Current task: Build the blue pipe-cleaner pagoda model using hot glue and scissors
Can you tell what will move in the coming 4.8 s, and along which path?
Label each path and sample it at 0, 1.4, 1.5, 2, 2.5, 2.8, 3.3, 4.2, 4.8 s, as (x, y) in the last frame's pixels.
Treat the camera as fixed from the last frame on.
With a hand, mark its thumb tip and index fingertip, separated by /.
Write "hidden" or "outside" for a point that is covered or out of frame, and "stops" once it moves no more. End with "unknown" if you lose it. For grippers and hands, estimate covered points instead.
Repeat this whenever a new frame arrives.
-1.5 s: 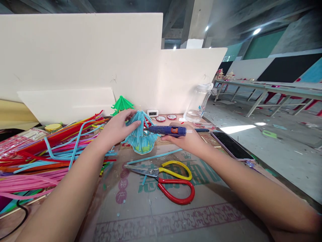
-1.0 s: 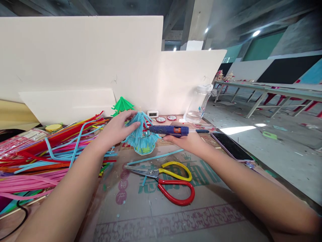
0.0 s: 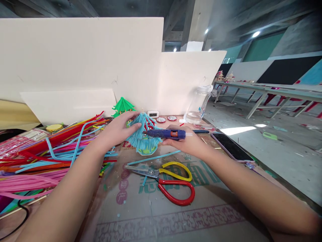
dark blue hot glue gun: (166, 134) (168, 133) (168, 133) (169, 131) (169, 130) (168, 131) (168, 133) (170, 130) (171, 128)
right hand: (161, 143)/(168, 140) (161, 140)/(165, 133) (161, 140)/(165, 134) (161, 139)/(165, 132) (163, 139)/(164, 131) (163, 139)/(164, 133) (162, 141)/(163, 130) (163, 138)/(165, 127) (164, 135)/(167, 125)

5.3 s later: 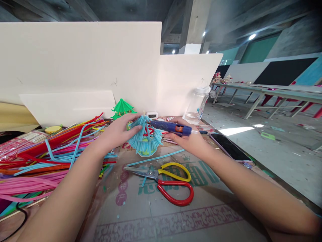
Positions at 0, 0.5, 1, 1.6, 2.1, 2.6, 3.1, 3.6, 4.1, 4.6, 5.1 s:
dark blue hot glue gun: (171, 127) (170, 127) (165, 135) (164, 136) (165, 136) (164, 136) (163, 138) (164, 136) (164, 135) (164, 135) (180, 113)
right hand: (163, 136)/(166, 124) (163, 136)/(167, 125) (161, 145)/(166, 141) (159, 145)/(162, 138) (160, 145)/(167, 143) (159, 145)/(161, 137) (159, 146)/(160, 135) (159, 145)/(161, 136) (159, 143)/(162, 134) (159, 144)/(162, 134) (174, 122)/(175, 122)

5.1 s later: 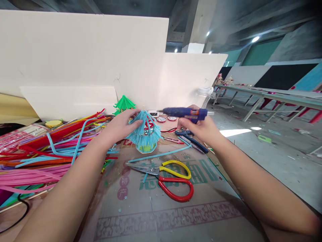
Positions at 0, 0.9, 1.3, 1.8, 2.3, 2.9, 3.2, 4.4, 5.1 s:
dark blue hot glue gun: (184, 112) (163, 120) stops
long light blue pipe cleaner: (159, 155) (159, 155) (159, 155) (154, 159) (171, 167) (161, 174) (164, 182) (166, 180) (169, 178)
left hand: (142, 120)/(142, 113) (142, 120)/(141, 112) (142, 120)/(141, 112) (142, 120)/(140, 112) (143, 119)/(140, 111) (143, 110)/(143, 114) (139, 105)/(141, 108) (143, 118)/(142, 110) (144, 118)/(143, 111)
right hand: (178, 121)/(179, 120) (171, 122)/(173, 119) (159, 162)/(160, 161) (157, 158)/(157, 159) (158, 138)/(161, 142) (151, 150)/(153, 154) (146, 134)/(137, 142) (151, 134)/(153, 139) (150, 134)/(152, 138)

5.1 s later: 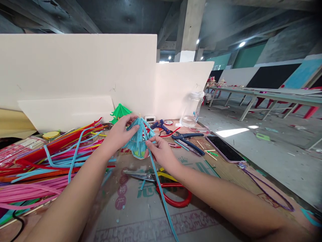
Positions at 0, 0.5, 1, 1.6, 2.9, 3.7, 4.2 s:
left hand: (139, 125)/(138, 118) (142, 126)/(137, 121) (142, 126)/(138, 121) (142, 126)/(138, 120) (144, 130)/(144, 121) (139, 125)/(138, 118) (142, 126)/(139, 119)
right hand: (145, 140)/(148, 144) (144, 143)/(146, 146) (142, 144)/(143, 147) (142, 144)/(143, 147) (152, 132)/(146, 131) (141, 148)/(143, 153) (140, 147)/(141, 151)

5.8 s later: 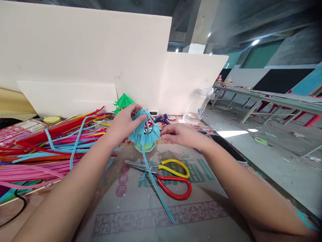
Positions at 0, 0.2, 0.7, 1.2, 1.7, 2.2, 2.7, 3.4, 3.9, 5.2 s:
red and yellow handled scissors: (162, 173) (162, 173) (159, 171) (194, 150) (176, 143) (173, 141) (172, 140) (170, 139) (161, 157) (160, 157)
blue pipe-cleaner pagoda: (144, 132) (144, 131) (139, 130) (135, 131) (134, 132) (135, 132) (136, 132) (138, 131) (139, 131) (151, 131)
right hand: (161, 138)/(161, 140) (168, 146)/(168, 147) (174, 175)/(156, 166) (192, 157)/(183, 148) (172, 151)/(170, 145) (169, 149)/(167, 142) unknown

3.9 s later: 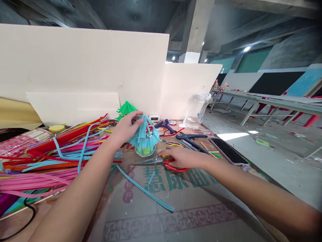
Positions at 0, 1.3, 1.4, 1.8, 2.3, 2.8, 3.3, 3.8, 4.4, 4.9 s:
blue pipe-cleaner pagoda: (145, 136) (154, 137) (154, 137) (153, 138) (149, 137) (148, 138) stops
left hand: (144, 120)/(144, 114) (152, 125)/(151, 118) (152, 125)/(151, 118) (152, 125)/(151, 118) (146, 121)/(145, 114) (145, 121)/(145, 114) (141, 118)/(143, 115) (130, 113)/(129, 114) (159, 132)/(161, 115) (183, 158)/(185, 150)
right hand: (169, 164)/(158, 157) (154, 126)/(154, 129) (154, 126)/(154, 129) (155, 124)/(156, 124) (154, 134)/(151, 136) (152, 134)/(148, 137) (163, 121)/(159, 124) (173, 110)/(167, 108) (175, 102)/(165, 102) (188, 95)/(169, 98)

